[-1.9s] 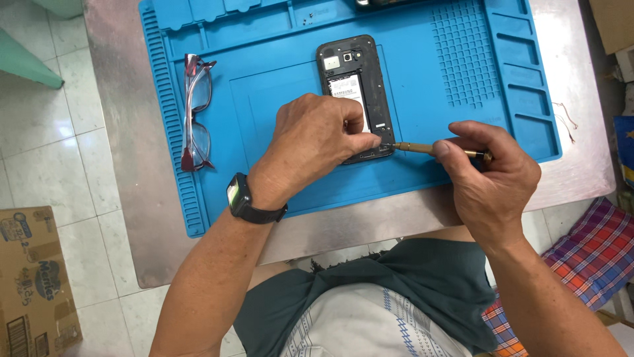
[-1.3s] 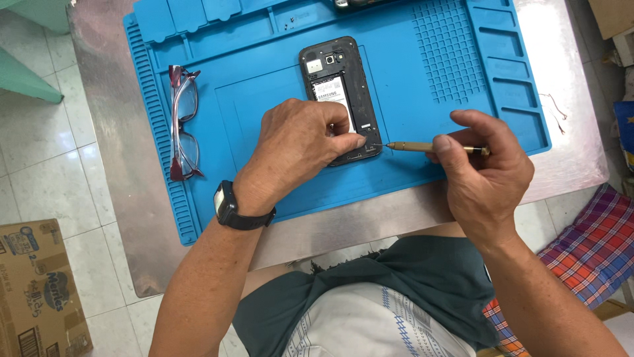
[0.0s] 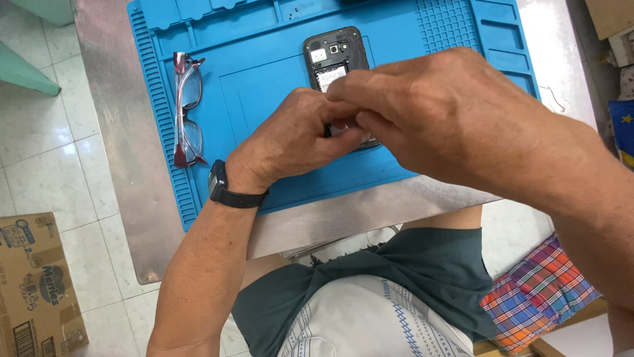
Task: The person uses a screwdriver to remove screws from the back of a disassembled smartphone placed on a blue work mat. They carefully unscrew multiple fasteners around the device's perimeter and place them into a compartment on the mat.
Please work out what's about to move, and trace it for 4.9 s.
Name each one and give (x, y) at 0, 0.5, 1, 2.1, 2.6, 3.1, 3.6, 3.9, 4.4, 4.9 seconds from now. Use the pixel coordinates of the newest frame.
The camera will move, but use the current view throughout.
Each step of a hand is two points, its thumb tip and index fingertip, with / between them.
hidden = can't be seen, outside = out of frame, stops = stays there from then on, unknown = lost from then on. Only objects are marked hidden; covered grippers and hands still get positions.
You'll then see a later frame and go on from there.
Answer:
gold precision screwdriver: hidden hidden hidden hidden hidden hidden (400, 103) (418, 66) outside (339, 4)
left hand: (365, 129)/(366, 136) (357, 132)/(356, 135) (358, 131)/(357, 135) (322, 102)/(345, 109) (312, 106)/(334, 110) (309, 108)/(329, 113) (311, 107)/(328, 116) (321, 107)/(338, 106) (341, 107)/(342, 113) (337, 107)/(340, 114)
right hand: (360, 113)/(340, 103) (362, 117)/(340, 114) (364, 113)/(348, 118) (375, 114)/(370, 117) (370, 126)/(343, 116) (352, 111)/(353, 86) (382, 113)/(354, 71) (413, 40)/(418, 1) outside outside

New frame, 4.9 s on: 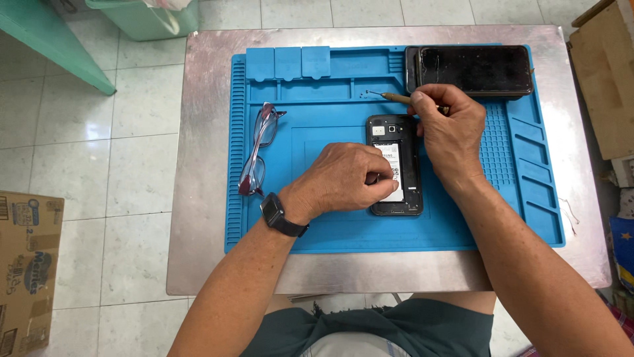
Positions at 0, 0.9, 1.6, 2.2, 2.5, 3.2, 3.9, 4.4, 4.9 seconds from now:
gold precision screwdriver: (406, 100) (405, 101) (420, 102) (426, 101) (426, 100) (427, 101) (443, 96) (433, 105) (431, 107)
left hand: (392, 179)/(390, 185) (394, 180)/(391, 186) (370, 99)/(372, 82) (373, 84)/(387, 79) (367, 86)/(379, 82) (371, 86)/(380, 80) (372, 80)/(383, 76) (385, 102)/(388, 89) (383, 104)/(389, 92)
right hand: (415, 92)/(414, 89) (414, 93)/(413, 89) (432, 94)/(428, 89) (435, 96)/(436, 86) (437, 94)/(437, 85) (437, 94)/(439, 84) (459, 89)/(456, 79) (448, 94)/(451, 78) (444, 100)/(449, 80)

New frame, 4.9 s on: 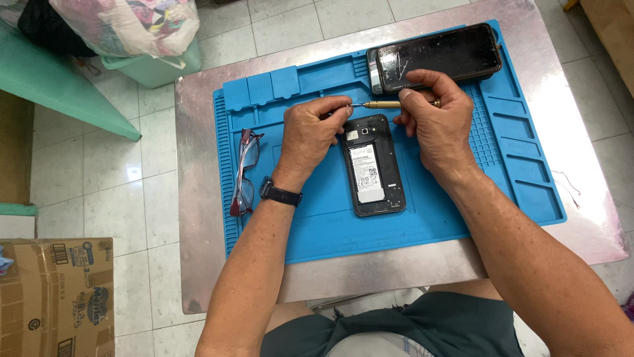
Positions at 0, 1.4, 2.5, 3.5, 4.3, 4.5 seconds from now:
gold precision screwdriver: (394, 104) (397, 109) (367, 111) (349, 123) (345, 131) (346, 130)
left hand: (347, 110)/(350, 98) (345, 110)/(355, 104) (341, 115)/(344, 126) (339, 161)/(323, 174) (353, 169)/(327, 171) (352, 170)/(327, 171)
right hand: (404, 95)/(405, 75) (408, 97)/(414, 69) (372, 110)/(337, 74) (345, 119)/(319, 94) (340, 126)/(318, 102) (341, 126)/(319, 101)

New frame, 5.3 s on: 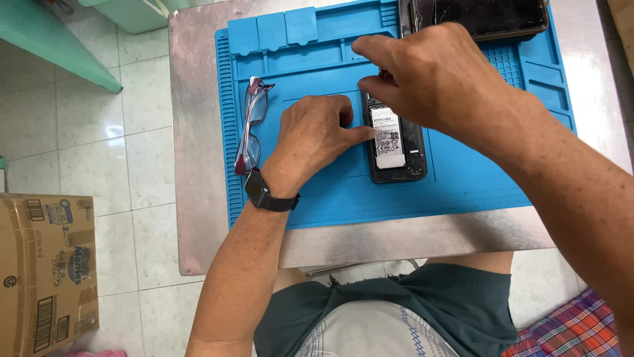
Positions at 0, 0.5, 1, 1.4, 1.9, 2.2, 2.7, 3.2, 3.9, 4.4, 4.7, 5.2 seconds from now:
gold precision screwdriver: (382, 75) (381, 72) (379, 69) (378, 66) (494, 71) (487, 70) (460, 52) hidden hidden (457, 62) (460, 139) (459, 162)
left hand: (374, 131)/(345, 130) (373, 131)/(346, 129) (373, 130)/(344, 133) (374, 129)/(344, 133) (368, 118)/(353, 124) (390, 51)/(387, 60) (366, 76)/(365, 83) (354, 75)/(357, 86) (352, 77)/(357, 87) (351, 85)/(354, 97) (342, 131)/(348, 142) (387, 184)/(395, 167)
right hand: (366, 82)/(364, 50) (360, 78)/(351, 58) (355, 69)/(353, 48) (376, 64)/(348, 30) (508, 44)/(514, 18) (506, 50)/(513, 33) (436, 44)/(449, 20) outside outside (479, 38)/(486, 18) (480, 120)/(482, 105) (474, 149)/(481, 132)

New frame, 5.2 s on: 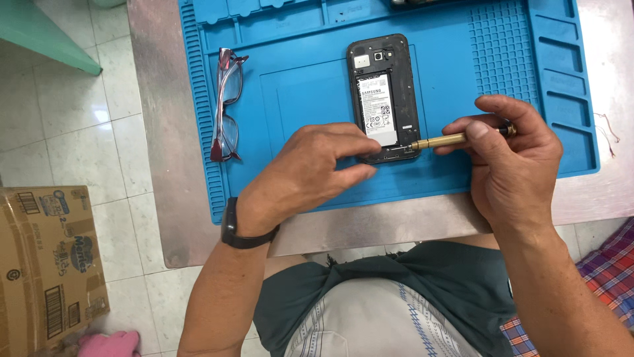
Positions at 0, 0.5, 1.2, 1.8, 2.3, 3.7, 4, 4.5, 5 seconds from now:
gold precision screwdriver: (452, 139) (450, 140) (454, 137) (441, 149) (416, 146) (398, 151) (446, 151) (450, 143) (447, 144)
left hand: (372, 168)/(381, 148) (384, 159)/(388, 151) (387, 146)/(391, 143) (382, 147)/(382, 146) (384, 150)/(383, 146) (364, 156)/(364, 149) (370, 161)/(369, 143) stops
right hand: (469, 124)/(477, 104) (466, 125)/(472, 107) (474, 121)/(477, 107) (460, 140)/(471, 128) (427, 138)/(425, 124) (410, 140)/(400, 132) (465, 138)/(475, 111) (466, 130)/(478, 104) (464, 132)/(472, 106)

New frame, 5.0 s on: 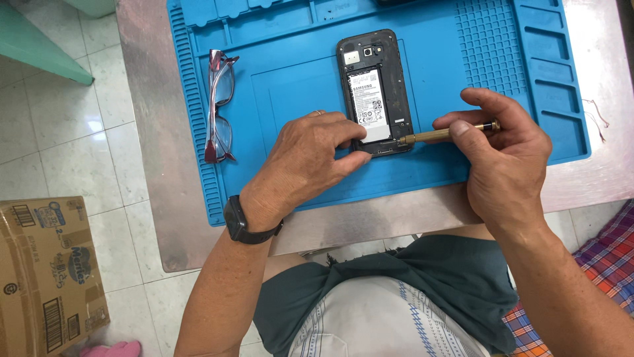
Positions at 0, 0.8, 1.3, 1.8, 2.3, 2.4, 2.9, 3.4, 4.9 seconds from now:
gold precision screwdriver: (439, 134) (438, 135) (440, 136) (398, 145) (391, 122) (388, 116) hidden hidden (369, 9)
left hand: (366, 157)/(363, 135) (366, 157)/(363, 136) (367, 157)/(363, 137) (364, 157)/(362, 139) (363, 159)/(367, 140) (362, 158)/(363, 141) (358, 158)/(360, 141) (364, 157)/(361, 142) (343, 78)/(343, 79)
right hand: (456, 121)/(462, 95) (456, 123)/(461, 95) (456, 124)/(464, 99) (408, 137)/(393, 127) (365, 133)/(374, 101) (386, 113)/(358, 100) (371, 105)/(362, 103) (385, 127)/(360, 84) (383, 2)/outside

